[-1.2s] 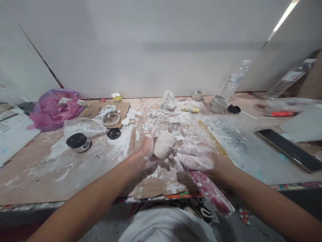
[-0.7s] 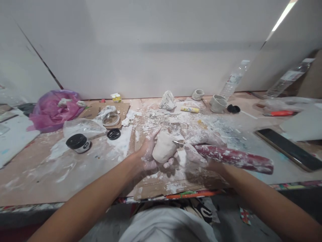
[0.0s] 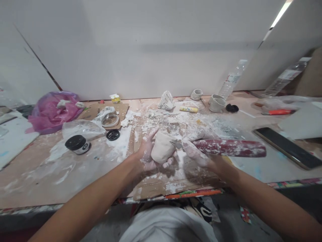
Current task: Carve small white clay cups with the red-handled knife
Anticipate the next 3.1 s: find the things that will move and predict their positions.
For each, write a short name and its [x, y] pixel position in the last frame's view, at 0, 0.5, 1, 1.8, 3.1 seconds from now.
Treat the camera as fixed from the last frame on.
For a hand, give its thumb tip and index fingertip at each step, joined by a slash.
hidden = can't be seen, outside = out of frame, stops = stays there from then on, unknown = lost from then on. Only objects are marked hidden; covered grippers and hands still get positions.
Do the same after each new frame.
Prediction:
small white clay cup: [163, 148] [162, 147] [164, 136] [176, 152] [175, 152]
red-handled knife: [218, 147] [218, 148] [211, 125] [207, 127] [192, 125]
left hand: [160, 128]/[171, 139] [161, 130]/[170, 141] [161, 123]/[169, 130] [181, 167]/[184, 142] [171, 128]/[166, 129]
right hand: [183, 149]/[178, 145] [182, 151]/[176, 146] [187, 122]/[185, 125] [186, 126]/[186, 126] [174, 128]/[173, 133]

